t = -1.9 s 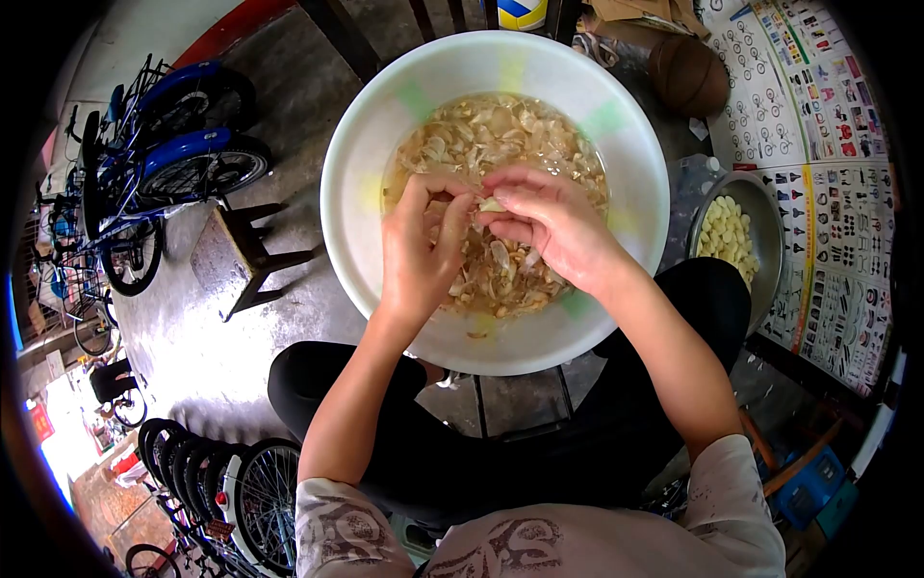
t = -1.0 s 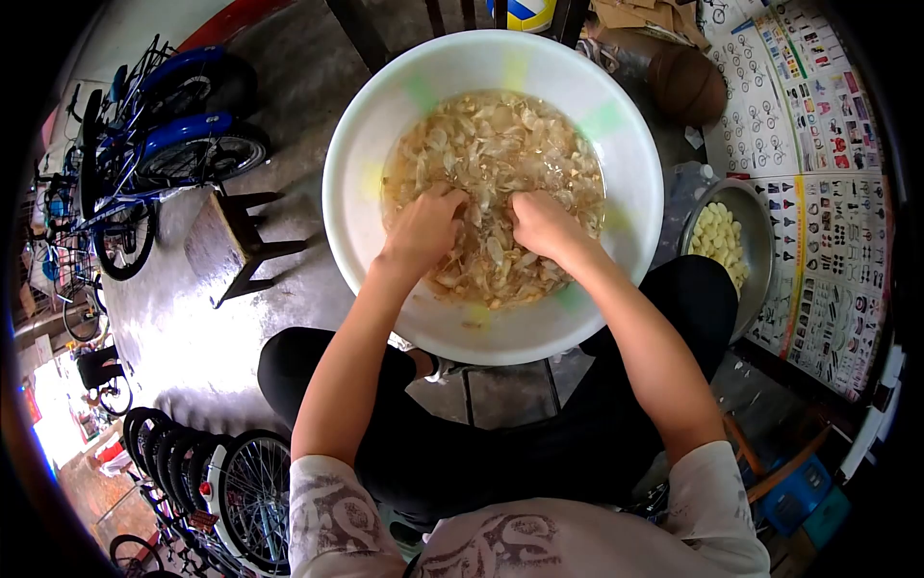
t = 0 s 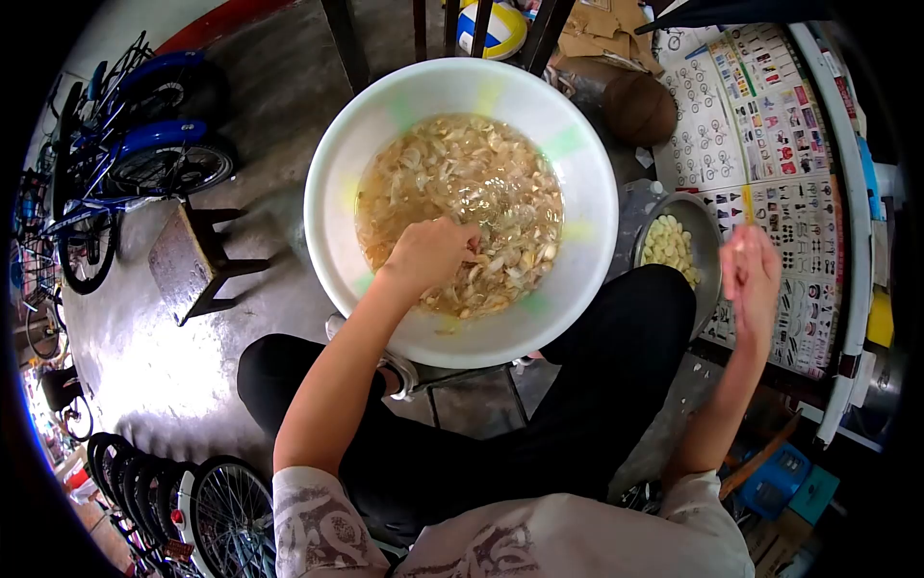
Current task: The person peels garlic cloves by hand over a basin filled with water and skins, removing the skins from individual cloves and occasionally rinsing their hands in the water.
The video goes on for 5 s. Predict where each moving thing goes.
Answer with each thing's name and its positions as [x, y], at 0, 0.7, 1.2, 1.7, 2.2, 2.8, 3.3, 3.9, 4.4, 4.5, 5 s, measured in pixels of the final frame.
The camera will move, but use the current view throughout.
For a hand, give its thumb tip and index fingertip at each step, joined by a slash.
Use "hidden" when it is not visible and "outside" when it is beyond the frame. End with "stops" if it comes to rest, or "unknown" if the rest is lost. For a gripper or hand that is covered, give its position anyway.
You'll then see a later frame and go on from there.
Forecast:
garlic clove: hidden hidden hidden [484, 179] [482, 183] [465, 172] [465, 188] [464, 188] [467, 205] [468, 214] [465, 203]
left hand: [466, 258]/[462, 248] [449, 247]/[464, 228] [440, 221]/[438, 197] [454, 191]/[455, 182] [483, 205]/[485, 169] [463, 183]/[470, 162] [462, 195]/[473, 182] [476, 208]/[460, 174] [475, 225]/[465, 194] [472, 232]/[465, 203] [467, 222]/[467, 197]
right hand: [742, 232]/[726, 236] [533, 263]/[526, 257] [515, 239]/[511, 232] [481, 191]/[473, 179] [492, 172]/[477, 165] [482, 186]/[482, 159] [479, 196]/[485, 188] [476, 194]/[469, 172] [484, 209]/[480, 191] [485, 219]/[481, 201] [482, 212]/[490, 202]

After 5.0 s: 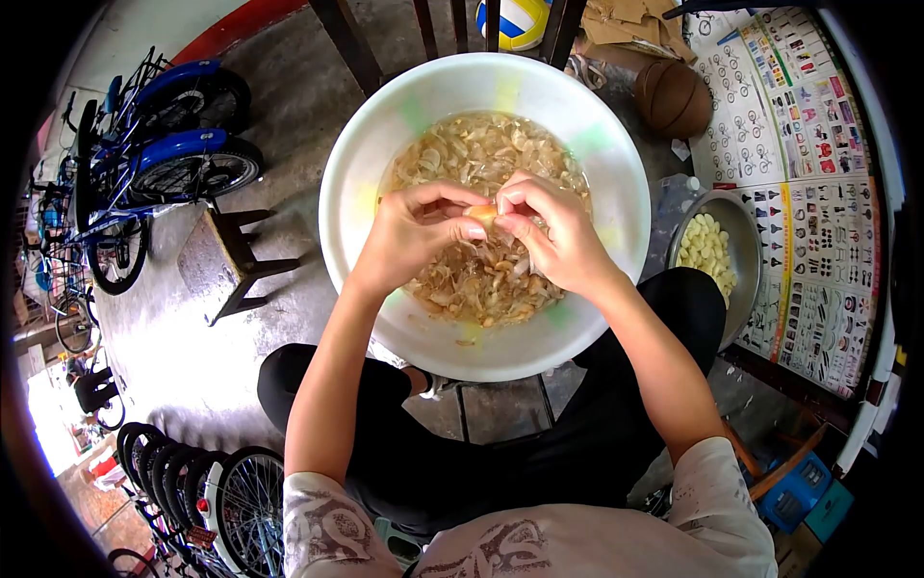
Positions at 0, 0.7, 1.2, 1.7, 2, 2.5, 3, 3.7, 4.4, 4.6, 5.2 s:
garlic clove: [481, 214] [446, 170] [476, 213] [476, 217] [462, 198] [474, 215] [422, 173] [671, 201] hidden hidden hidden
left hand: [483, 234]/[483, 207] [457, 181]/[458, 164] [495, 232]/[480, 195] [485, 233]/[492, 205] [473, 211]/[473, 187] [491, 232]/[475, 197] [413, 176]/[413, 152] [477, 230]/[476, 223] [566, 258]/[573, 234] [548, 238]/[549, 217] [496, 242]/[486, 188]
right hand: [498, 225]/[507, 214] [499, 213]/[509, 201] [496, 217]/[484, 198] [497, 218]/[501, 209] [494, 221]/[503, 214] [493, 218]/[488, 203] [516, 206]/[509, 193] [653, 207]/[649, 184] [624, 191]/[619, 170] [571, 181]/[564, 171] [506, 223]/[507, 215]

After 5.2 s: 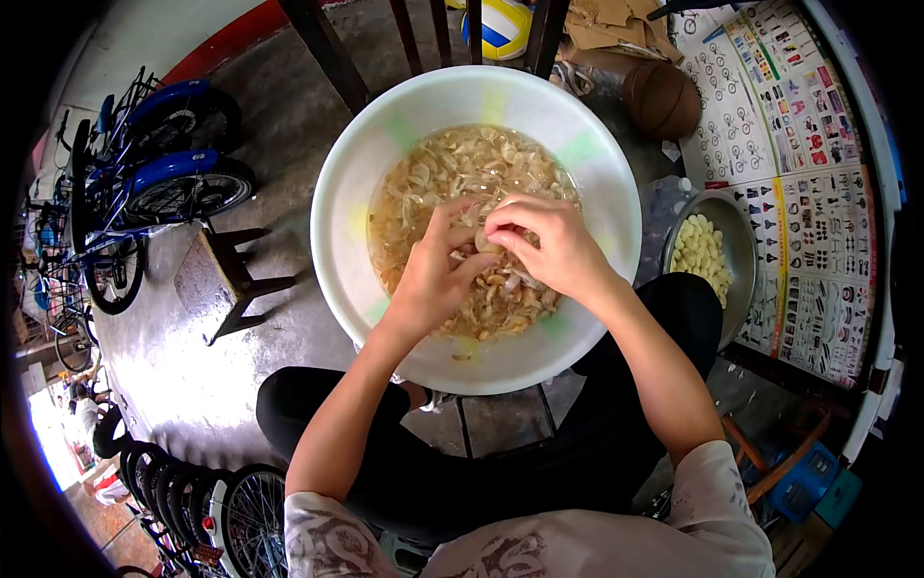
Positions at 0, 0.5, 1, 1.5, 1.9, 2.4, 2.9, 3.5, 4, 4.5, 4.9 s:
garlic clove: [488, 241] [481, 226] [491, 234] [449, 207] [482, 245] [482, 254] [460, 227] [486, 249] [477, 238] [468, 227] [472, 225]
left hand: [487, 257]/[474, 203] [472, 217]/[486, 203] [488, 246]/[502, 231] [430, 200]/[455, 195] [474, 229]/[491, 228] [472, 247]/[488, 240] [456, 228]/[442, 195] [485, 257]/[481, 204] [471, 254]/[477, 208] [463, 231]/[459, 200] [463, 222]/[467, 202]
right hand: [495, 238]/[495, 229] [503, 228]/[494, 210] [511, 238]/[515, 231] [508, 231]/[497, 223] [510, 240]/[492, 233] [509, 252]/[509, 247] [508, 230]/[501, 211] [500, 244]/[493, 235] [490, 248]/[489, 237] [500, 236]/[498, 225] [511, 218]/[502, 195]

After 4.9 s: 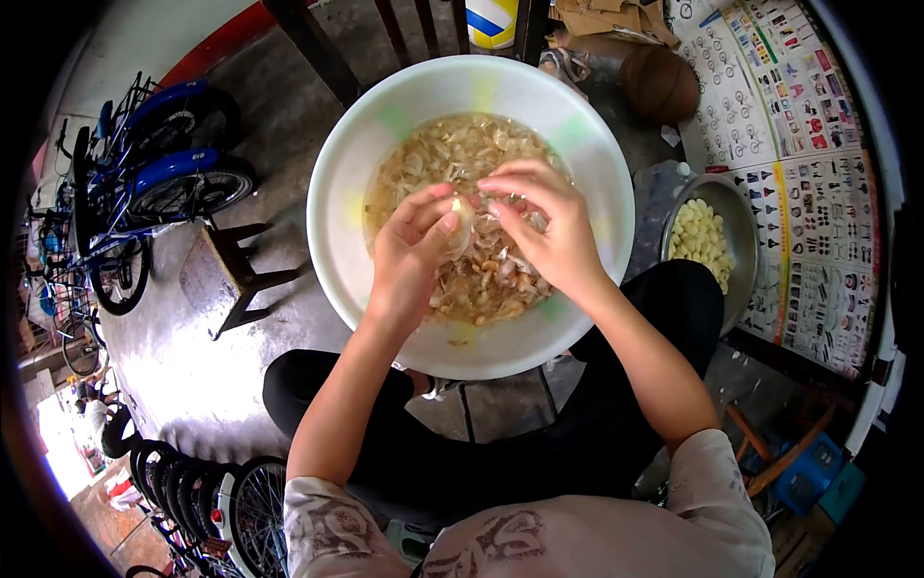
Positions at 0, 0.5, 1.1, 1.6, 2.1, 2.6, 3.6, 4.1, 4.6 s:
garlic clove: [461, 211] [475, 236] [469, 232] [428, 193] [461, 207] hidden hidden hidden hidden
left hand: [451, 209]/[456, 189] [466, 234]/[465, 197] [464, 243]/[465, 212] [408, 189]/[422, 174] [442, 199]/[464, 187] [467, 227]/[467, 220] [457, 210]/[461, 196] [462, 211]/[465, 197] [438, 231]/[443, 226]
right hand: [498, 203]/[489, 181] [491, 242]/[483, 221] [487, 257]/[492, 245] [526, 226]/[513, 204] [484, 222]/[462, 194] [503, 212]/[499, 211] [485, 212]/[470, 190] [487, 218]/[479, 194] [490, 213]/[492, 221]

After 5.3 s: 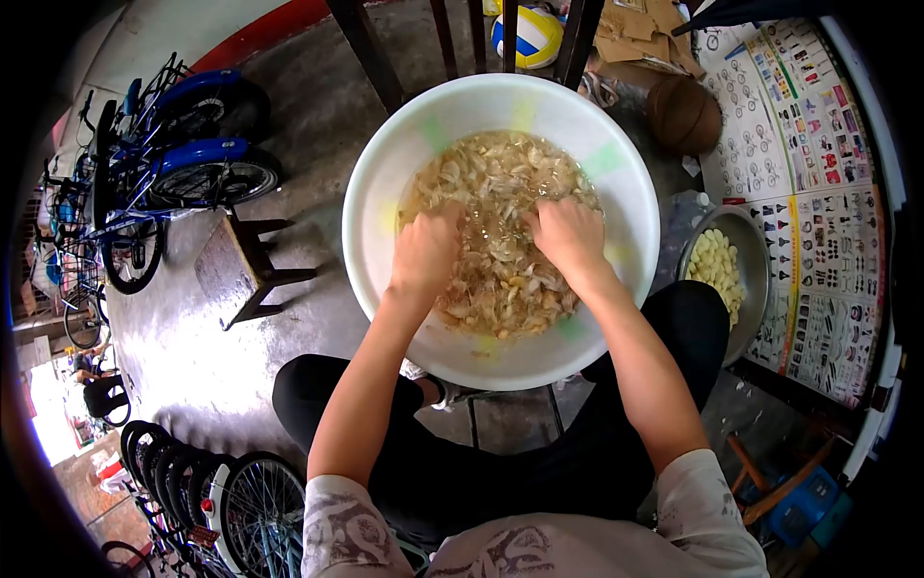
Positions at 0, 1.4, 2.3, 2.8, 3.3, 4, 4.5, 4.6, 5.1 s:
small garlic clove: hidden hidden [458, 248] [461, 231] [475, 230] stops
left hand: [446, 234]/[452, 223] [461, 322]/[455, 303] [461, 258]/[457, 230] [453, 229]/[456, 220] [461, 237]/[463, 225] [461, 232]/[463, 222] [467, 235]/[468, 219] [467, 238]/[466, 221] [470, 238]/[470, 228]
right hand: [538, 225]/[546, 224] [744, 264]/[759, 241] [466, 243]/[461, 223] [479, 250]/[483, 240] [482, 240]/[479, 222] [491, 244]/[485, 239] [477, 233]/[486, 228] [475, 237]/[486, 232] [490, 232]/[499, 230]

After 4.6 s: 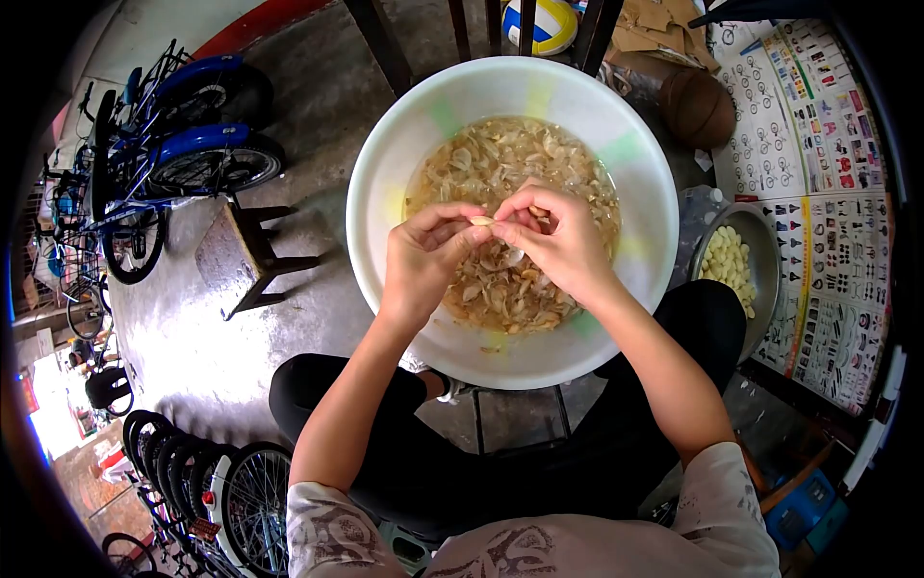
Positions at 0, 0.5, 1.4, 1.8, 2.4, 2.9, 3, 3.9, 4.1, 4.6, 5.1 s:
small garlic clove: [481, 221] [486, 220] [494, 217] [492, 213] [493, 215] [495, 224] [496, 223] [465, 208] [475, 214] [481, 226] [492, 239]
left hand: [480, 229]/[479, 211] [483, 229]/[483, 219] [485, 228]/[485, 205] [482, 223]/[481, 207] [471, 213]/[485, 218] [489, 230]/[494, 221] [489, 229]/[494, 218] [464, 213]/[470, 199] [473, 219]/[476, 203] [475, 230]/[479, 219] [486, 239]/[494, 228]
right hand: [489, 229]/[501, 224] [505, 223]/[515, 222] [526, 205]/[519, 213] [530, 190]/[525, 200] [510, 222]/[521, 213] [513, 227]/[506, 211] [513, 225]/[508, 215] [509, 230]/[518, 227] [523, 237]/[535, 240] [510, 230]/[526, 230] [506, 246]/[513, 235]

